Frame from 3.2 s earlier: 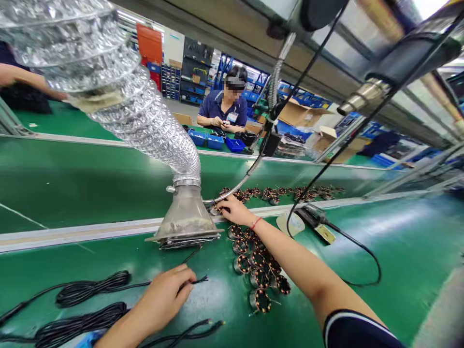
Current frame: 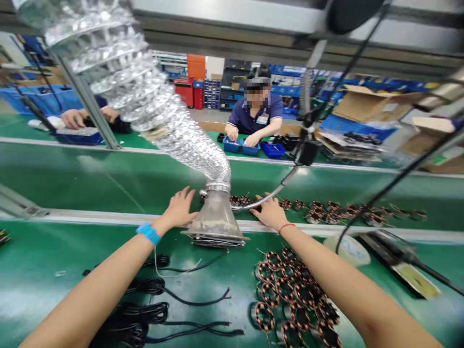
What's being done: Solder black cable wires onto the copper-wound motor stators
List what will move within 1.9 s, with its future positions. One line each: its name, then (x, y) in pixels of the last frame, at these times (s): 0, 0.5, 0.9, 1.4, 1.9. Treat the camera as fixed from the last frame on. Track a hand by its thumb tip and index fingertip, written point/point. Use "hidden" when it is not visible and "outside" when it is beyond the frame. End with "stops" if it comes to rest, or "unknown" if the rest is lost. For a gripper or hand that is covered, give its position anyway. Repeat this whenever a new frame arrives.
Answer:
copper-wound stator: (245, 202) (253, 204) (263, 238) (260, 238) hidden
pair of copper-wound stators: hidden (202, 200) (202, 197) (191, 194) (167, 257)
left hand: (199, 211)/(195, 192) (204, 203)/(203, 198) (203, 203)/(201, 196) (196, 200)/(190, 193) (179, 327)/(201, 268)
right hand: (251, 209)/(256, 198) (248, 207)/(251, 202) (257, 244)/(256, 232) (288, 269)/(282, 246) (356, 334)/(352, 313)

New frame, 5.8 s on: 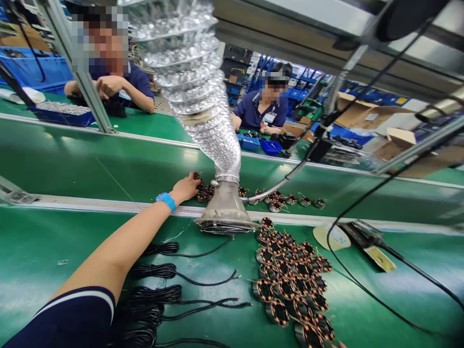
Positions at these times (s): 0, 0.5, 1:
small bunch of copper-wound stators: (197, 182) (189, 180) (189, 215)
left hand: (197, 190)/(199, 185) (192, 185)/(192, 183) (192, 246)/(202, 236)

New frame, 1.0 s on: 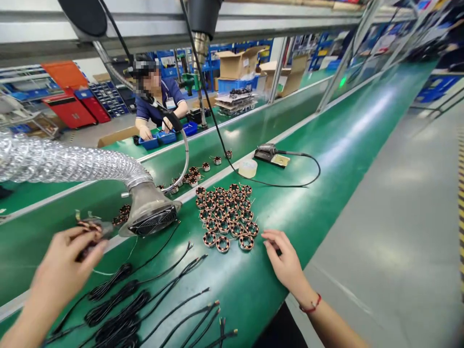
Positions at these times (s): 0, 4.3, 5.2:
small bunch of copper-wound stators: hidden outside (56, 248)
right hand: (267, 240)/(260, 236) (168, 282)/(149, 273) (35, 277)/(55, 237)

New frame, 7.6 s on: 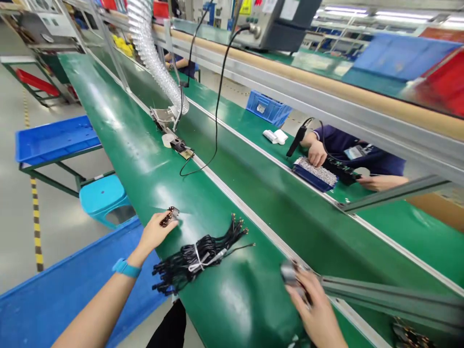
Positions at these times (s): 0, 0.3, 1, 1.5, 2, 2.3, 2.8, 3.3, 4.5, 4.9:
small bunch of copper-wound stators: (170, 217) (173, 198) hidden hidden hidden hidden hidden hidden hidden hidden
small bunch of copper-wound stators: (294, 277) (197, 197) hidden hidden hidden hidden hidden hidden hidden hidden
handful of copper-wound stators: hidden hidden (419, 340) (419, 340) (419, 340) outside (397, 319) (376, 298) outside (237, 243)
copper-wound stator: hidden hidden hidden hidden hidden hidden hidden (333, 280) (323, 333) (175, 215)
left hand: (177, 222)/(172, 214) (177, 206)/(176, 195) (189, 193)/(194, 182) outside/(370, 347) (362, 292)/(350, 271) (379, 298)/(369, 286) (343, 298)/(343, 282) (346, 297)/(341, 278) outside/(326, 345) (184, 221)/(181, 217)
right hand: (270, 267)/(268, 259) (197, 206)/(196, 198) (262, 259)/(257, 251) outside outside (366, 326)/(385, 313) (367, 317)/(370, 299) (350, 295)/(352, 282) outside (236, 241)/(230, 230)

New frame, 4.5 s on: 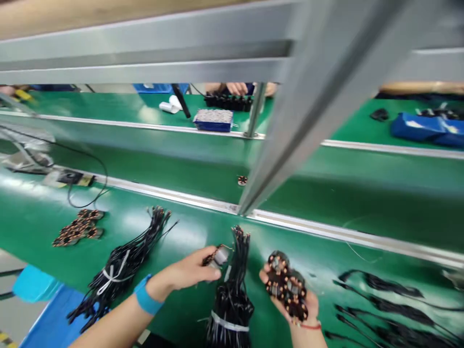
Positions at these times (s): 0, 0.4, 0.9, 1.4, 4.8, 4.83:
handful of copper-wound stators: (287, 285) (122, 239) (95, 224) (93, 233) hidden hidden
copper-wound stator: (217, 257) (81, 251) (74, 241) (69, 249) hidden hidden
left hand: (222, 274)/(225, 263) (92, 249)/(94, 247) (84, 240)/(81, 235) (72, 245)/(70, 247) outside outside
right hand: (300, 286)/(275, 259) (119, 238)/(125, 228) (100, 231)/(97, 216) (195, 175)/(201, 167) unknown

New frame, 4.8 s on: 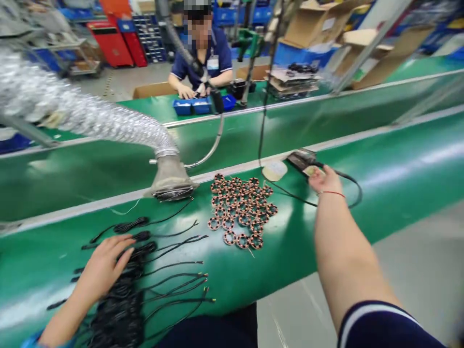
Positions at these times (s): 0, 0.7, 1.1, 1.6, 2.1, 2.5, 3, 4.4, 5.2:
soldering iron: (318, 164) (317, 233) (219, 225) (211, 222) (202, 219) (212, 223) (201, 231) (201, 226) (194, 226)
copper-wound stator: hidden hidden (208, 227) (195, 229) (193, 229) (188, 232) stops
thin solder wire: (127, 212) (127, 212) (127, 212) (101, 209) (114, 228) (119, 229) (117, 226) (119, 222) (112, 228)
left hand: (132, 251)/(135, 244) (166, 239)/(165, 241) (158, 254)/(157, 256) (139, 200)/(137, 198) (161, 228)/(162, 226) (177, 230)/(175, 235) (176, 231)/(175, 236) stops
right hand: (332, 154)/(325, 155) (311, 228)/(316, 215) (212, 232)/(209, 227) (204, 232)/(200, 223) (190, 235)/(191, 220) (203, 236)/(201, 221) (189, 234)/(193, 221) (188, 229)/(192, 214) (184, 239)/(184, 222)

